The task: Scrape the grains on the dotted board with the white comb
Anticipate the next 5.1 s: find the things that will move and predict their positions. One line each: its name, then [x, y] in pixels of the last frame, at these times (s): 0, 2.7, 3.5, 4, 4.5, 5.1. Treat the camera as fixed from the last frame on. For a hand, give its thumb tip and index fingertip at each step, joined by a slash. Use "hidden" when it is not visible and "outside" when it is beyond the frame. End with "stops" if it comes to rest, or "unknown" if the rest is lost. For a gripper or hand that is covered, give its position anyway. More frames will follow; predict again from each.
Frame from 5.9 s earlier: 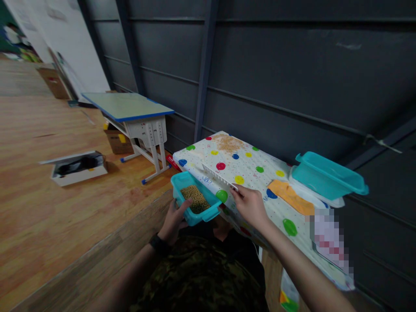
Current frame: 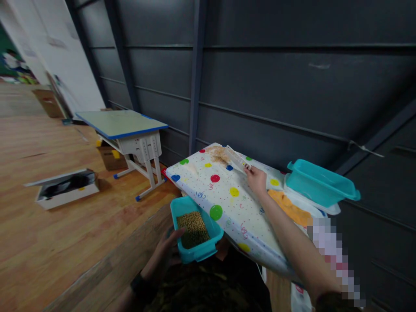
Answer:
white slotted plastic comb: [237, 159] [240, 181] [231, 181] [241, 192] [238, 215] [243, 208]
teal plastic container with beans: [195, 229] [206, 243] [207, 237] [207, 234] [206, 230] [206, 230]
left hand: [185, 226]/[182, 221] [197, 242]/[192, 230] [200, 236]/[194, 228] unknown
right hand: [245, 168]/[242, 171] [241, 195]/[238, 186] [244, 193]/[239, 195] [254, 209]/[248, 205] [257, 228]/[251, 228] [259, 222]/[258, 231]

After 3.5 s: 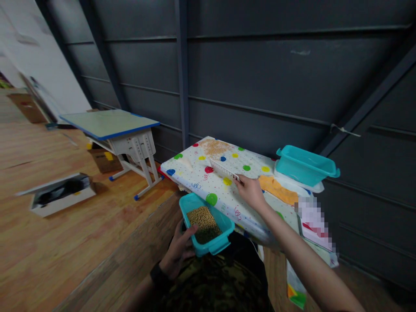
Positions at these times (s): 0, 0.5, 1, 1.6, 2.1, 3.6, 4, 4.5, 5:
white slotted plastic comb: [224, 171] [234, 180] [230, 200] [235, 193] [233, 190] [223, 183] [222, 157] [217, 155] [217, 159]
teal plastic container with beans: [205, 224] [204, 221] [203, 217] [203, 217] [203, 217] [198, 215] [198, 215] [197, 218] [197, 218]
right hand: [236, 180]/[232, 183] [246, 193]/[241, 191] [247, 208]/[244, 210] [249, 204]/[250, 212] [246, 205]/[242, 207] [236, 190]/[245, 201] [234, 163]/[237, 169] [227, 157]/[225, 158] [228, 162]/[225, 161]

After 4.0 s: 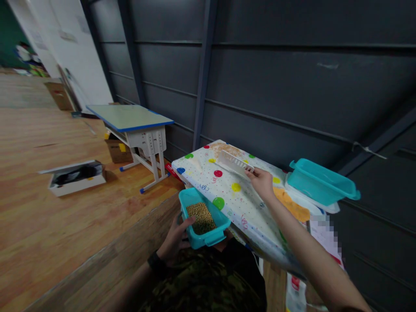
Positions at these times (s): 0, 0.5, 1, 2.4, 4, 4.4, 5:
white slotted plastic comb: [233, 163] [228, 159] [227, 163] [228, 166] [237, 179] [228, 169] [222, 175]
right hand: [245, 170]/[247, 177] [237, 163]/[235, 164] [238, 168]/[235, 167] [240, 172]/[237, 174] [248, 187]/[256, 202] [238, 177]/[240, 185] [234, 183]/[231, 186]

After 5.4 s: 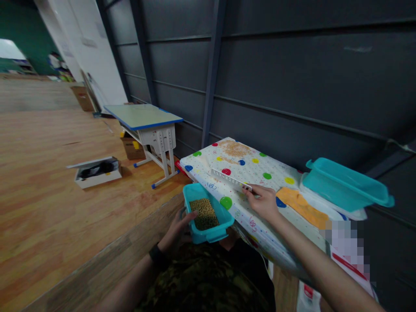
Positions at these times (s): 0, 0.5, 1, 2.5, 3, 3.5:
white slotted plastic comb: [230, 181] [238, 191] [241, 187] [234, 182] [236, 172] [233, 187]
right hand: [246, 188]/[241, 191] [253, 199]/[250, 202] [255, 197]/[253, 201] [251, 187]/[253, 195] [251, 179]/[257, 187] [250, 194]/[249, 200]

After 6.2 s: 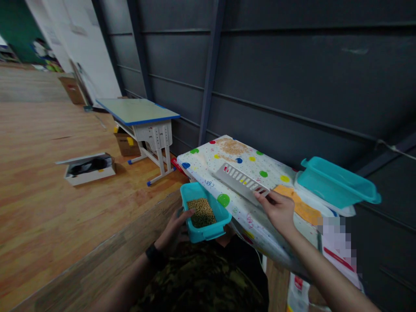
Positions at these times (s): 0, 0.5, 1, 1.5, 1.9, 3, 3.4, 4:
white slotted plastic comb: [240, 181] [239, 161] [237, 160] [239, 162] [236, 163] [241, 165] [245, 185] [242, 165]
right hand: [255, 192]/[259, 205] [249, 165]/[249, 171] [249, 167]/[247, 167] [250, 168]/[247, 167] [248, 169]/[245, 167] [254, 171]/[253, 177] [258, 196]/[255, 201] [252, 169]/[250, 174]

